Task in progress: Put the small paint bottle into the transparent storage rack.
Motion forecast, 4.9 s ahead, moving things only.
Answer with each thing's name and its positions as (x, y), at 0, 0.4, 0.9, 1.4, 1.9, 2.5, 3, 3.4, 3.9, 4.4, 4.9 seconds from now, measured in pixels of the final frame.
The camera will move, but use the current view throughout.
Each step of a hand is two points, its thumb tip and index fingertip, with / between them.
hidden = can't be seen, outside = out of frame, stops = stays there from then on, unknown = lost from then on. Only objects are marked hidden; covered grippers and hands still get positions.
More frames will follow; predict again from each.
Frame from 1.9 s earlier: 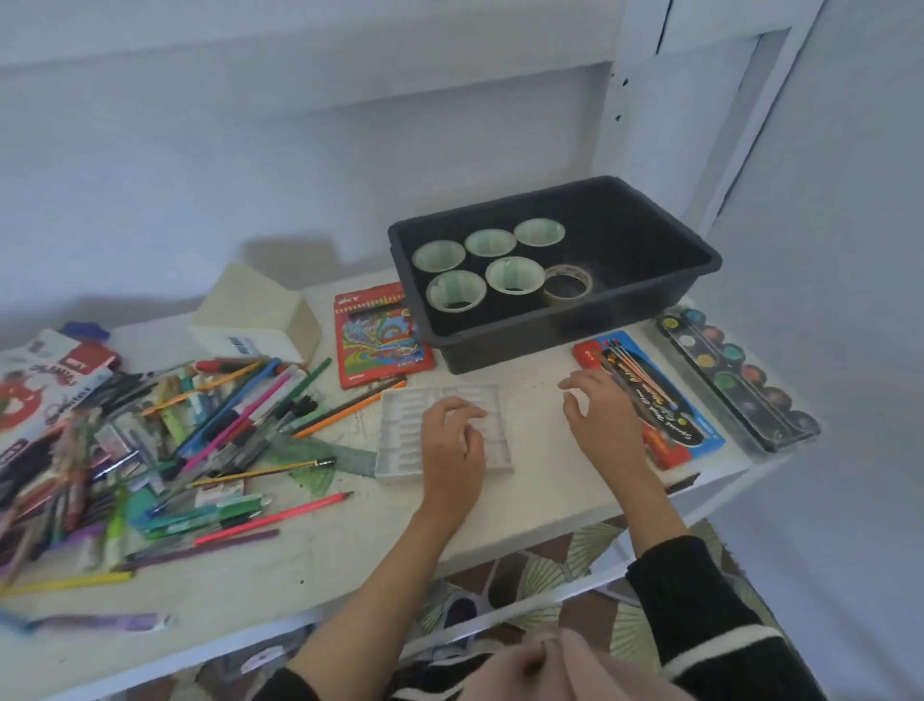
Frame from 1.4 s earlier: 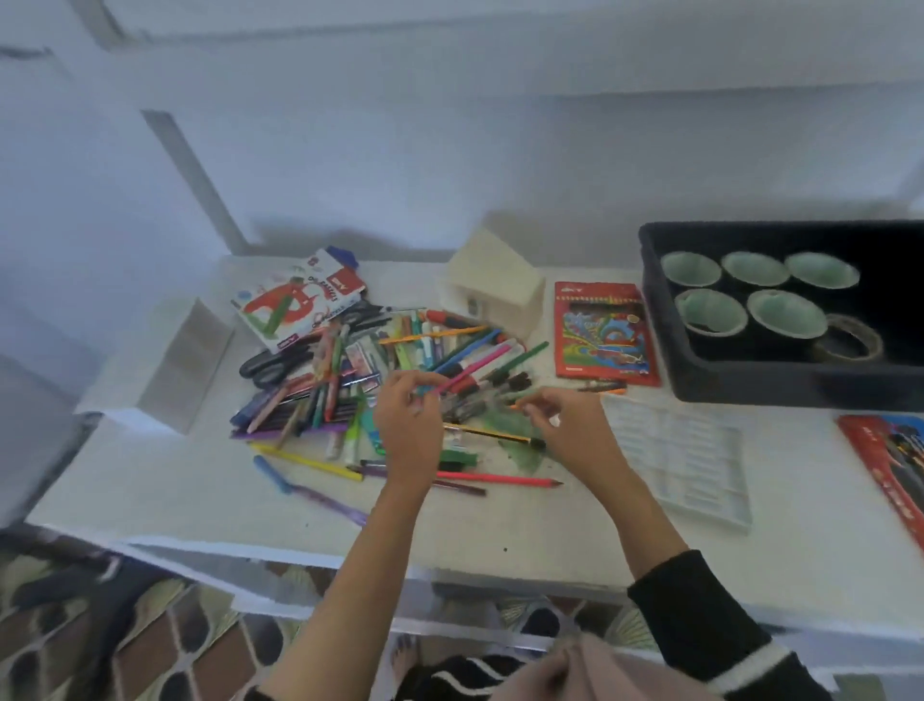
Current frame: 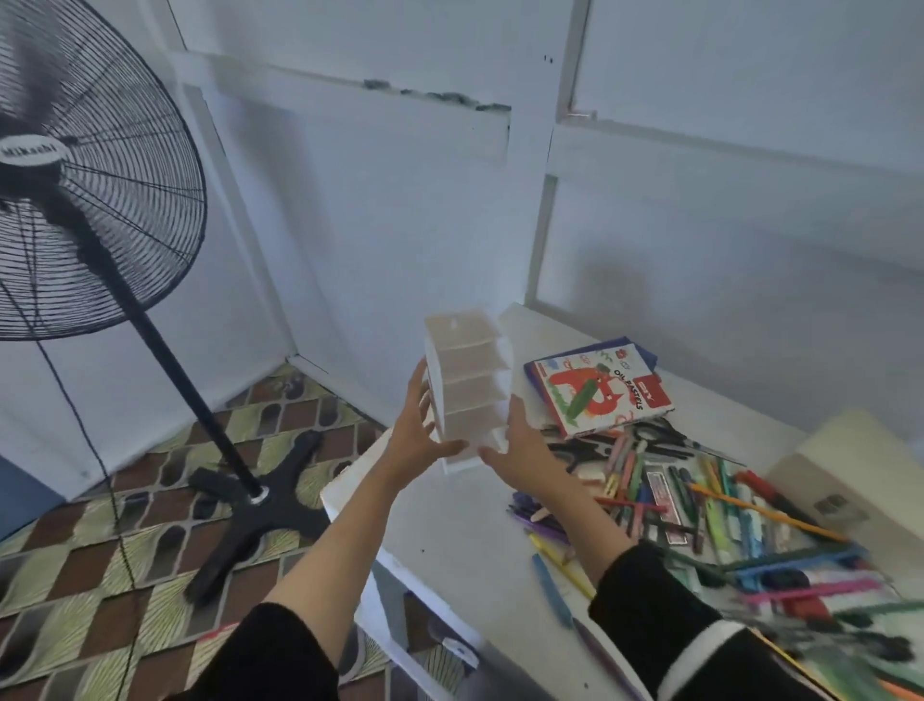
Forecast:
coral red marker: hidden hidden hidden hidden hidden (598, 417) (570, 419) (498, 403) (455, 381) hidden hidden
neon yellow-green marker: (650, 598) (650, 598) (650, 598) (663, 581) (675, 564) (723, 495) (644, 422) (556, 383) (507, 360) (464, 380) (463, 379)
left hand: (471, 446)/(431, 361) (468, 447)/(412, 398) (542, 513)/(554, 494) (594, 475)/(594, 465) (599, 450)/(601, 450) (629, 412)/(615, 404) (583, 414)/(575, 392) (492, 399)/(482, 396) (474, 381)/(467, 380) (449, 386)/(446, 376) (450, 379)/(460, 376)
right hand: (478, 444)/(496, 394) (570, 454)/(551, 429) (709, 532)/(699, 523) (648, 601)/(620, 593) (688, 565)/(665, 559) (758, 490)/(767, 484) (657, 447)/(666, 454) (563, 403)/(552, 368) (492, 376)/(500, 361) (474, 395)/(445, 373) (461, 364)/(448, 373)

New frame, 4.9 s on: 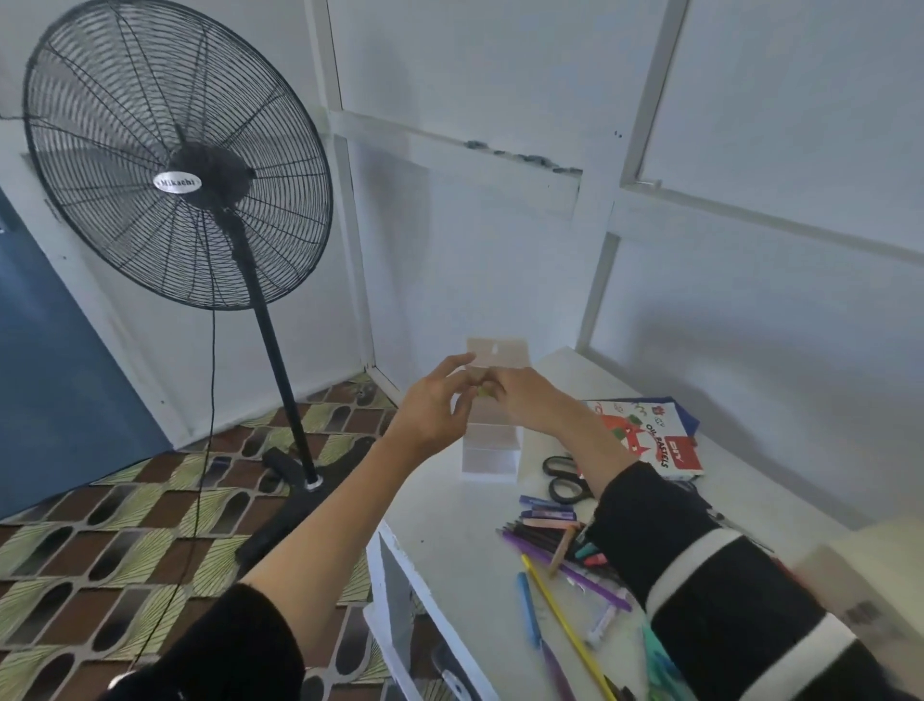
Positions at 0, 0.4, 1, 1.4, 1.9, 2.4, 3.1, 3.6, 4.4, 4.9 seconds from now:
indigo marker: hidden hidden hidden hidden hidden hidden (780, 579) (795, 536) (502, 376) (494, 390)
beige marker: hidden hidden hidden hidden hidden hidden (802, 607) (838, 584) (555, 398) (536, 383)
left hand: (470, 388)/(480, 388) (467, 385)/(475, 361) (643, 574)/(661, 596) (777, 683)/outside (748, 593)/(758, 585) (769, 572)/(774, 565) (794, 600)/(787, 588) (798, 536)/(800, 516) (493, 383)/(495, 370) (496, 396)/(499, 382)
right hand: (484, 378)/(474, 386) (489, 391)/(474, 376) (842, 695)/(807, 671) outside outside (836, 610)/(820, 596) (794, 599)/(809, 615) (837, 570)/(846, 570) (582, 400)/(575, 391) (544, 382)/(540, 373)

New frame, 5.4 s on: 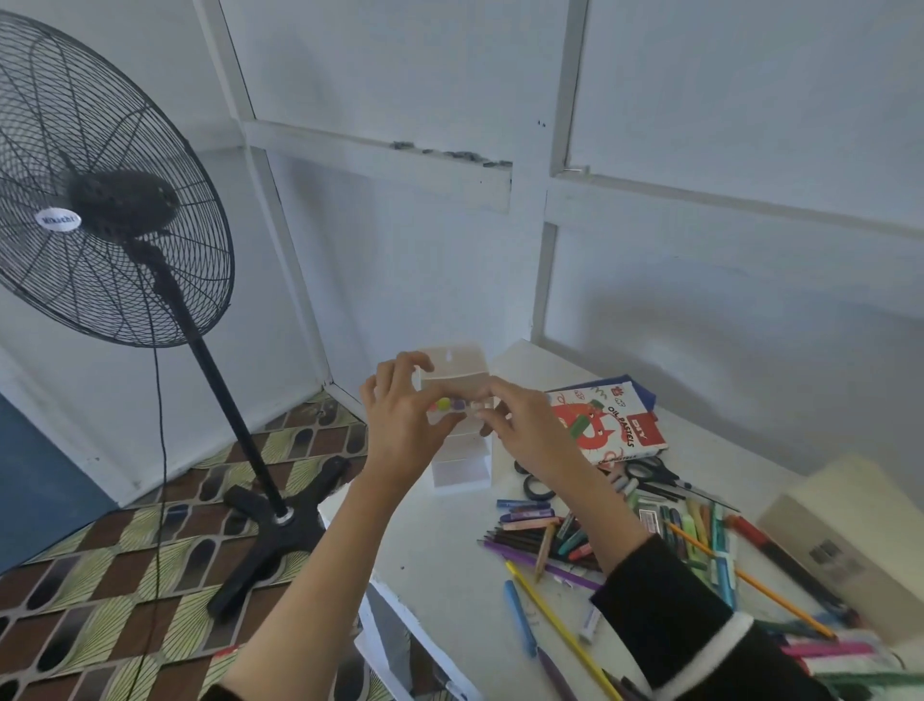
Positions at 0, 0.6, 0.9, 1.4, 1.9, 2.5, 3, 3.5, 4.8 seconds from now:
teal marker: hidden hidden hidden hidden hidden (721, 488) (665, 459) (461, 437) (431, 431)
lavender marker: hidden hidden hidden hidden hidden (766, 524) (750, 484) (534, 406) (483, 398)
left hand: (460, 409)/(457, 395) (448, 414)/(448, 399) (484, 448)/(494, 424) (659, 517)/(664, 514) (728, 508)/(702, 495) (744, 508)/(733, 475) (657, 459)/(669, 441) (451, 450)/(461, 426) (434, 467)/(441, 435)
right hand: (476, 405)/(471, 399) (467, 414)/(462, 386) (566, 463)/(554, 423) (781, 569)/(766, 556) (723, 541)/(735, 521) (750, 525)/(767, 510) (734, 483)/(749, 466) (545, 416)/(549, 400) (534, 457)/(534, 407)

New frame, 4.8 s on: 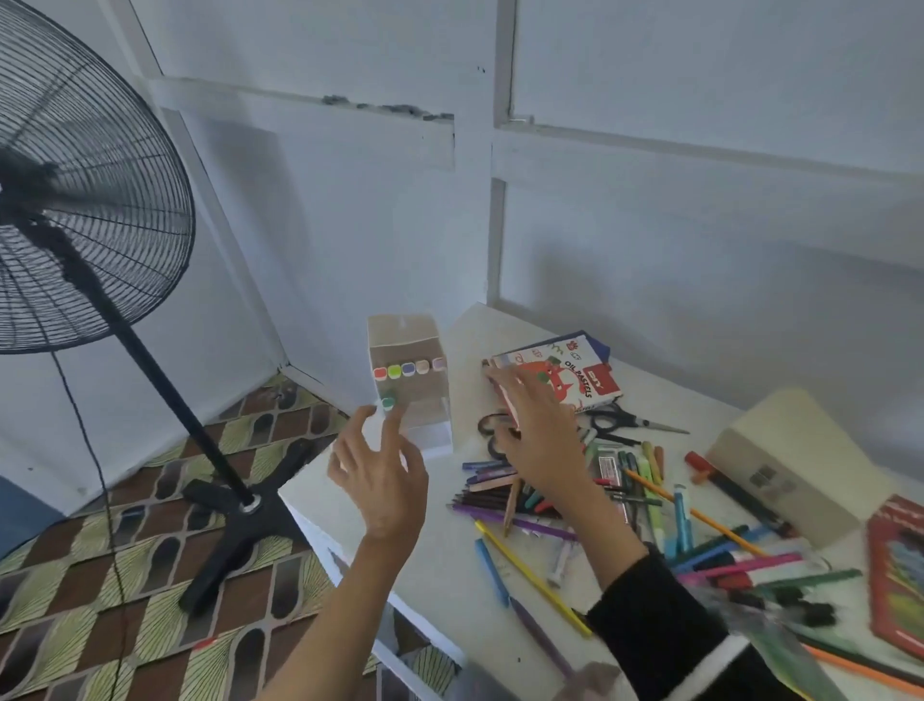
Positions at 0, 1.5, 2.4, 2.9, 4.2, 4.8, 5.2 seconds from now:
light green marker: (653, 506) (647, 442) (440, 426) (404, 407) (401, 392) stops
sky blue marker: (681, 520) (705, 501) (501, 422) (454, 399) (415, 395) stops
left hand: (395, 438)/(398, 405) (669, 443)/(658, 432) (443, 438)/(431, 435) (409, 410)/(402, 404) (398, 413)/(404, 396) (405, 412)/(404, 396) (415, 412)/(425, 409)
right hand: (495, 418)/(490, 368) (705, 471)/(717, 469) (520, 426)/(510, 408) (453, 410)/(443, 387) (412, 393)/(406, 379) (416, 408)/(406, 376) (536, 457)/(518, 423)

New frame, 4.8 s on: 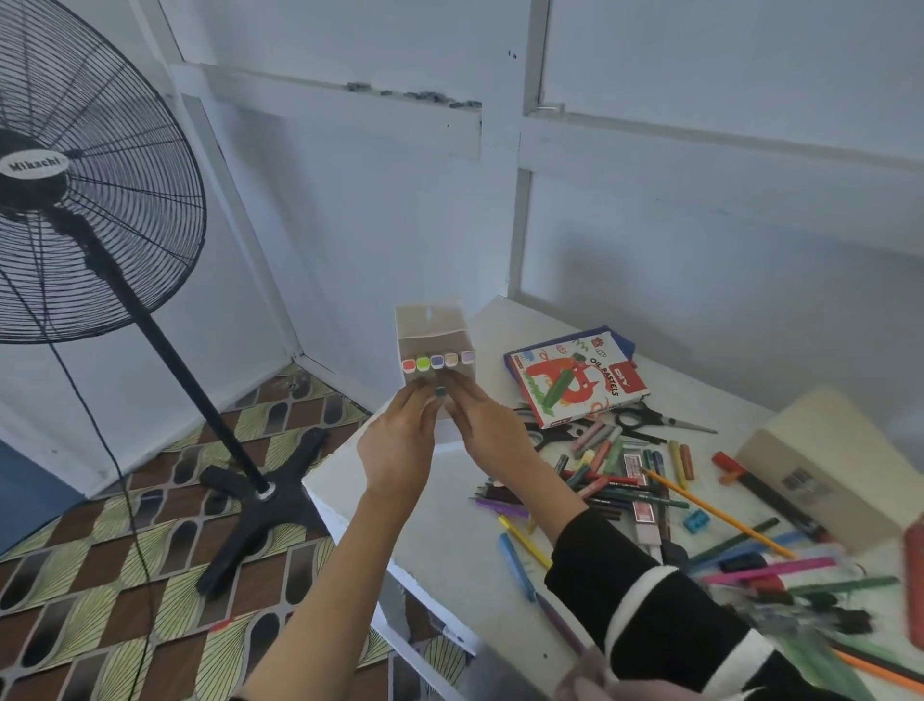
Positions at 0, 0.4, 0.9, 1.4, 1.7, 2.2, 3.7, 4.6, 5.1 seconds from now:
oil pastels box: (579, 376) (579, 376) (578, 375) (613, 378) (674, 401) (666, 394) (545, 388) stops
orange marker: hidden hidden hidden hidden (568, 402) (577, 410) (550, 442) (548, 470) (537, 465)
pink marker: hidden hidden hidden hidden hidden hidden hidden (637, 503) (651, 523)
left hand: (432, 406)/(431, 389) (443, 406)/(453, 403) (559, 406)/(532, 383) (601, 396)/(581, 387) (674, 416)/(655, 402) (551, 402)/(553, 401) (537, 456)/(547, 442) (527, 473)/(536, 463) (538, 470)/(535, 451)
right hand: (444, 402)/(434, 369) (565, 454)/(546, 420) (709, 512)/(691, 492) (695, 495)/(700, 453) (659, 461)/(682, 404) (668, 437)/(682, 391) (579, 518)/(560, 510) (651, 506)/(643, 497) (694, 504)/(696, 496)

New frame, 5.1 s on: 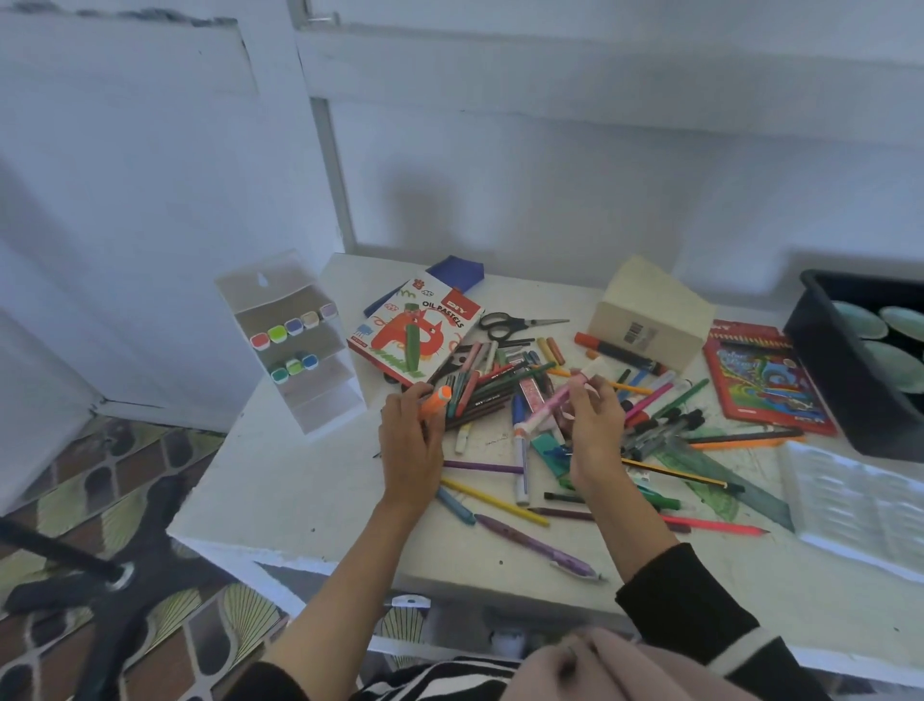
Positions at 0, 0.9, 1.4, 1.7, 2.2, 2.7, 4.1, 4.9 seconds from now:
orange marker: (437, 397) (404, 353) (337, 351) (306, 358) (334, 349) hidden (323, 353) (323, 353)
pink marker: (547, 409) (510, 378) (417, 354) (391, 353) (357, 355) hidden (337, 346) (337, 346)
pale yellow marker: (463, 437) (463, 437) (463, 437) (463, 437) (463, 437) (463, 437) (463, 437) (513, 414)
left hand: (439, 404)/(429, 388) (411, 365)/(400, 339) (340, 360)/(340, 335) (308, 365)/(309, 337) (333, 357)/(334, 339) (316, 356)/(318, 350) (451, 388)/(451, 362) (462, 405)/(459, 386)
right hand: (575, 378)/(574, 371) (518, 379)/(523, 374) (427, 360)/(420, 343) (407, 352)/(393, 341) (347, 357)/(338, 339) (360, 341)/(337, 333) (494, 432)/(451, 405) (504, 416)/(508, 399)

